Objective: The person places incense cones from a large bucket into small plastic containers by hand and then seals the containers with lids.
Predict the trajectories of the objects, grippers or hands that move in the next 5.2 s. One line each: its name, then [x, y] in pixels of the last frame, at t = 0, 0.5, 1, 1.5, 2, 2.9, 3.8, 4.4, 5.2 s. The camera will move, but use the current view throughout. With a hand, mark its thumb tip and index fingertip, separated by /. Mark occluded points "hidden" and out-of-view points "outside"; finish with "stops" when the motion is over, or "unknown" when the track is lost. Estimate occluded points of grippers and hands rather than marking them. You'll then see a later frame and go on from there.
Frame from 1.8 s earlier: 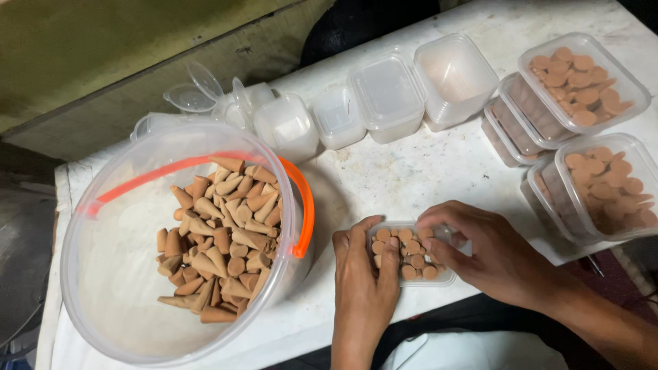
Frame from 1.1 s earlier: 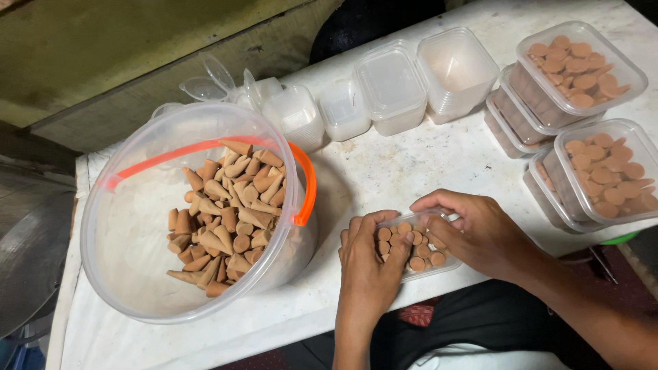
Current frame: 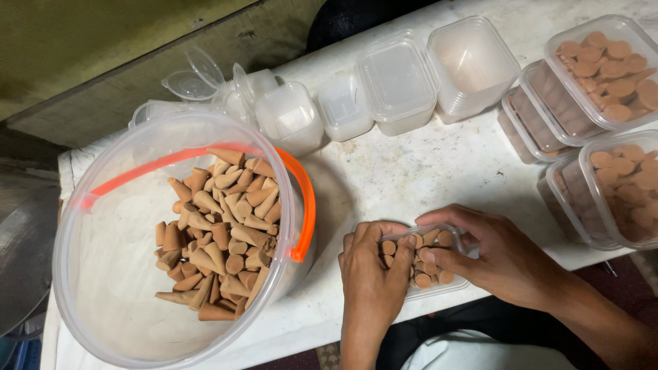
left hand: [411, 245]/[410, 242] [410, 246]/[409, 243] [401, 247]/[393, 226] [395, 253]/[400, 232] [409, 262]/[416, 244] [429, 251]/[432, 239] [409, 245]/[416, 231] [404, 246]/[414, 231] [425, 269]/[429, 256]
right hand: [432, 258]/[418, 238] [435, 257]/[417, 240] [439, 250]/[427, 225] [424, 258]/[415, 235] [445, 239]/[433, 224] [449, 249]/[437, 230] [443, 256]/[431, 236] [435, 257]/[441, 261] [445, 264]/[425, 258]

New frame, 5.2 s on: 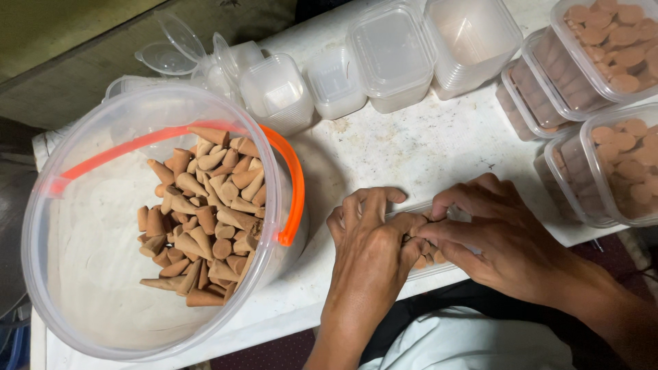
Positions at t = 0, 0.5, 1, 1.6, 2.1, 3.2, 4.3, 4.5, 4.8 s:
small clear plastic container of incense cones: [427, 243] [425, 243] [423, 244] [424, 242] [418, 242] [399, 255] stops
tan incense cone: hidden hidden hidden hidden hidden hidden [195, 261] [198, 246] [359, 231]
left hand: [419, 249]/[423, 236] [421, 246]/[423, 231] [412, 239]/[423, 228] [411, 238]/[425, 230] [393, 232]/[407, 213] [136, 249]/[154, 240] [146, 245]/[165, 241] [107, 241]/[133, 215] [257, 302]/[260, 264]
right hand: [439, 243]/[419, 238] [441, 237]/[451, 250] [442, 245]/[458, 258] [435, 251]/[446, 250] [436, 242]/[440, 247] [210, 227]/[215, 242] [226, 259]/[228, 248] [225, 258]/[217, 250] [374, 246]/[354, 232]

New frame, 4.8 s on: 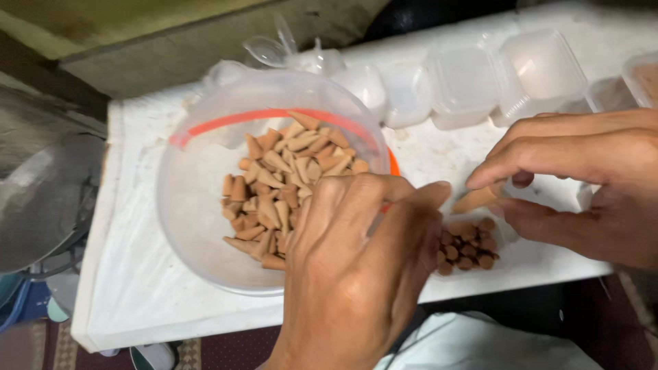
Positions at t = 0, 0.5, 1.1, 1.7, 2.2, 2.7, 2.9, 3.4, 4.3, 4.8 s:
small clear plastic container of incense cones: [463, 245] [479, 235] [464, 242] [464, 243] [465, 241] [465, 241] [466, 241] [467, 240] [464, 241] [469, 256]
tan incense cone: [476, 198] [508, 237] [491, 242] [491, 233] hidden hidden hidden hidden hidden hidden
left hand: [431, 223]/[440, 194] [489, 246]/[494, 239] [485, 263]/[465, 247] [484, 264]/[467, 246] [486, 259]/[477, 230] [485, 260]/[469, 236] [484, 261]/[473, 234] [483, 260]/[474, 222] [461, 226]/[455, 213] [451, 259]/[442, 226]
right hand: [488, 212]/[472, 198] [527, 257]/[520, 232] [499, 263]/[491, 247] [498, 250]/[488, 230] [494, 252]/[488, 239] [497, 244]/[489, 233] [500, 245]/[487, 232] [506, 241]/[487, 231] [502, 222]/[488, 201] [486, 243]/[476, 212]

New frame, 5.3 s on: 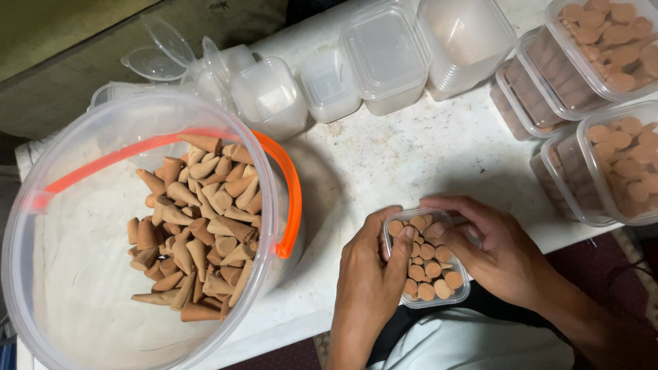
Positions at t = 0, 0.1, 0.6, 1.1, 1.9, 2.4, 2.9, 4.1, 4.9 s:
tan incense cone: hidden hidden hidden hidden hidden hidden hidden [136, 247] [436, 242]
left hand: [407, 238]/[402, 219] [407, 237]/[404, 219] [387, 237]/[384, 219] [349, 351]/[342, 283] [81, 262]/[106, 251] [123, 269]/[149, 250] [129, 265]/[162, 251] [35, 284]/[61, 233] [400, 250]/[387, 210]
right hand: [437, 235]/[422, 212] [440, 232]/[421, 211] [451, 230]/[438, 207] [391, 218]/[364, 168] [200, 237]/[197, 253] [177, 244]/[209, 258] [257, 218]/[263, 222] [144, 275]/[163, 285] [460, 264]/[439, 246]

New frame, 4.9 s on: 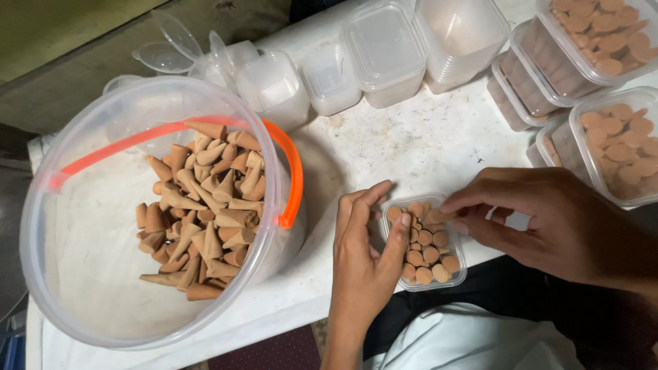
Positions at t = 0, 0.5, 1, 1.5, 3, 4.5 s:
small clear plastic container of incense cones: [424, 243] [426, 243] [427, 244] [427, 247] [420, 240] [412, 221]
tan incense cone: [438, 217] [424, 219] hidden hidden hidden hidden
left hand: [404, 223]/[392, 188] [404, 218]/[402, 198] [402, 218]/[404, 199] [392, 216]/[401, 207] [405, 221]/[399, 207] [387, 215]/[395, 209]
right hand: [461, 237]/[441, 221] [431, 234]/[409, 211] [433, 235]/[412, 220] [438, 227]/[422, 198] [443, 245]/[433, 203] [421, 182]/[405, 154]

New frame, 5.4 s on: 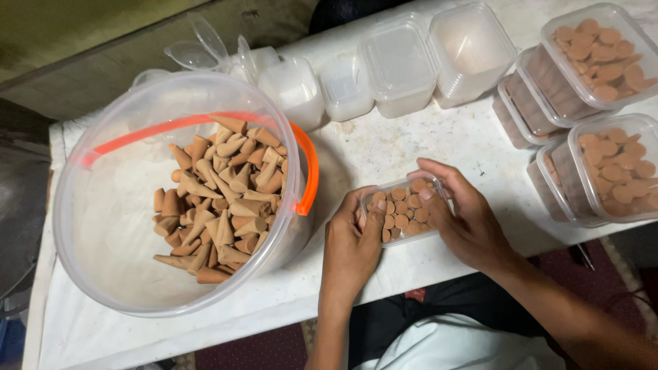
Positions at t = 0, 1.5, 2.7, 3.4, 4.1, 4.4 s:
small clear plastic container of incense cones: [404, 211] [412, 206] [411, 207] [415, 203] stops
left hand: [381, 207]/[381, 197] [407, 241]/[405, 218] [412, 246]/[402, 216] [425, 242]/[413, 212] [403, 205]/[392, 191] [397, 202]/[389, 188]
right hand: [428, 203]/[420, 170] [431, 247]/[427, 198] [432, 244]/[430, 194] [439, 238]/[430, 184] [445, 194]/[437, 159] [447, 189]/[431, 162]

